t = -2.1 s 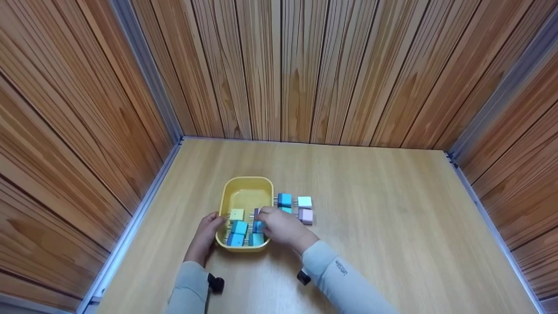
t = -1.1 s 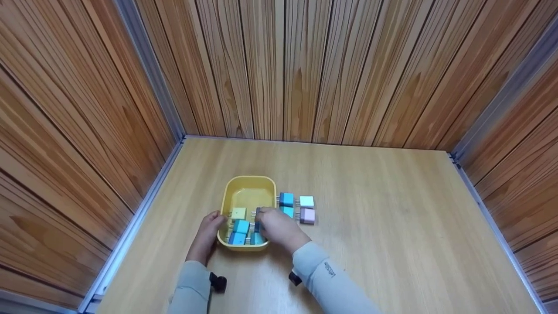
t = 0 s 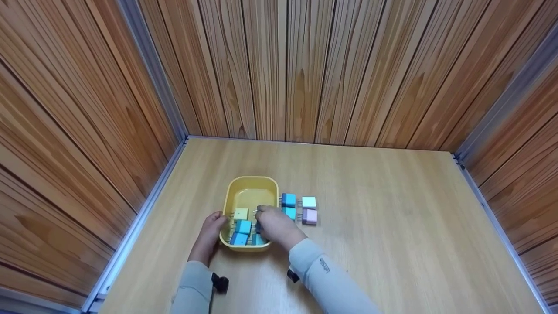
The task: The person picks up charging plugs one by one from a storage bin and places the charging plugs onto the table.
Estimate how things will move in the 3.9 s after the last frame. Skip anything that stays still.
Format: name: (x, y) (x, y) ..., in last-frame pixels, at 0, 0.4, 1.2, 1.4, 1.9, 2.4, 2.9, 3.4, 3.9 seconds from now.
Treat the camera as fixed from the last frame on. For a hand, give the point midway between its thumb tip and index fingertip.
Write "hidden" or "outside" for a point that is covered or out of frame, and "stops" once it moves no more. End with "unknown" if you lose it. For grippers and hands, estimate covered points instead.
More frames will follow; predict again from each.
blue charging plug: (259, 228) (259, 227) (259, 227) (259, 226) (259, 225) (260, 223) (261, 223) (264, 223) (273, 223)

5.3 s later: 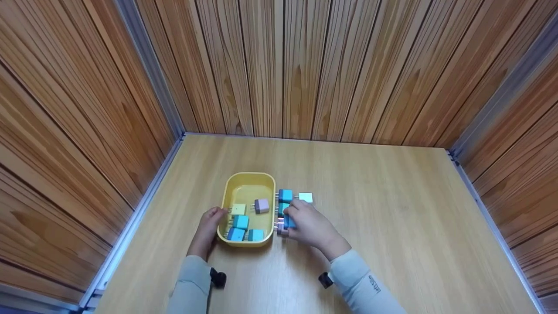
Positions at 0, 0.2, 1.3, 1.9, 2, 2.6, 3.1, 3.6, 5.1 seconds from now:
blue charging plug: (290, 222) (292, 222) (303, 227) (303, 229) (303, 229) (303, 228) (302, 228) (302, 228) hidden
right hand: (287, 222) (290, 223) (304, 225) (305, 227) (304, 227) (305, 225) (305, 226) (303, 225) (273, 223)

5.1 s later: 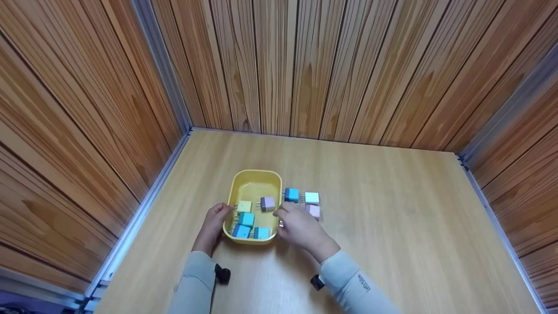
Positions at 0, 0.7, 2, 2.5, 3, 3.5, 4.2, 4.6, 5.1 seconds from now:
right hand: (279, 222) (268, 225) (263, 228) (263, 228) (262, 230) (262, 230) (263, 230) (264, 229) (263, 225)

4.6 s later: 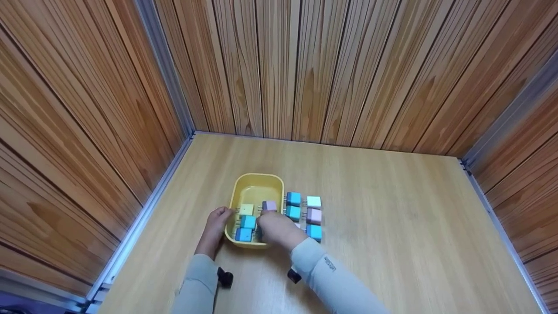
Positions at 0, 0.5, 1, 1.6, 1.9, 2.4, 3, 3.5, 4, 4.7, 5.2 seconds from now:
teal charging plug: (260, 232) (261, 229) (263, 226) (266, 225) (269, 224) (276, 224) (288, 223) (300, 220) (312, 218) (325, 221) (330, 225)
right hand: (266, 233) (265, 229) (266, 227) (267, 225) (269, 224) (276, 223) (286, 223) (296, 221) (312, 217) (325, 220) (333, 225)

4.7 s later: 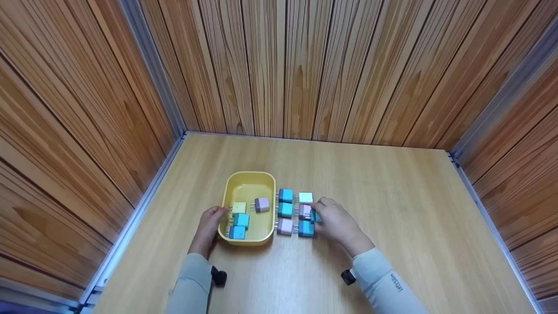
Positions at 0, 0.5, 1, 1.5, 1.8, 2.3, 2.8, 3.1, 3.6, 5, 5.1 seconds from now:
teal charging plug: (316, 216) (322, 220) (325, 225) (325, 228) stops
right hand: (316, 215) (324, 220) (328, 224) (328, 228) (327, 229) (326, 228) (319, 223) (312, 220) (300, 218) (256, 220) (255, 221)

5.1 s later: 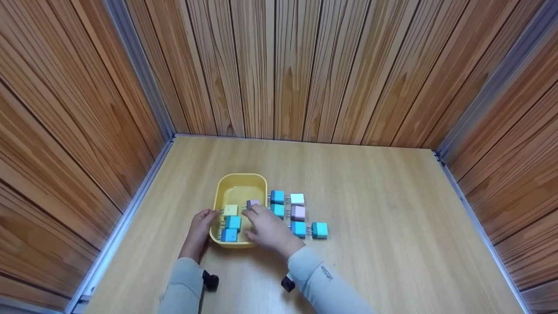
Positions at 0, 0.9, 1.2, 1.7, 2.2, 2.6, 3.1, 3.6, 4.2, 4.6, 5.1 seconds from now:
turquoise charging plug: (234, 222) (234, 222) (234, 222) (234, 222) (231, 222) (231, 222) (231, 222) (231, 221) (236, 217) (243, 214) (251, 213)
right hand: (247, 223) (235, 227) (235, 227) (236, 223) (238, 223) (237, 221) (237, 221) (236, 220) (241, 217) (249, 215) (255, 213)

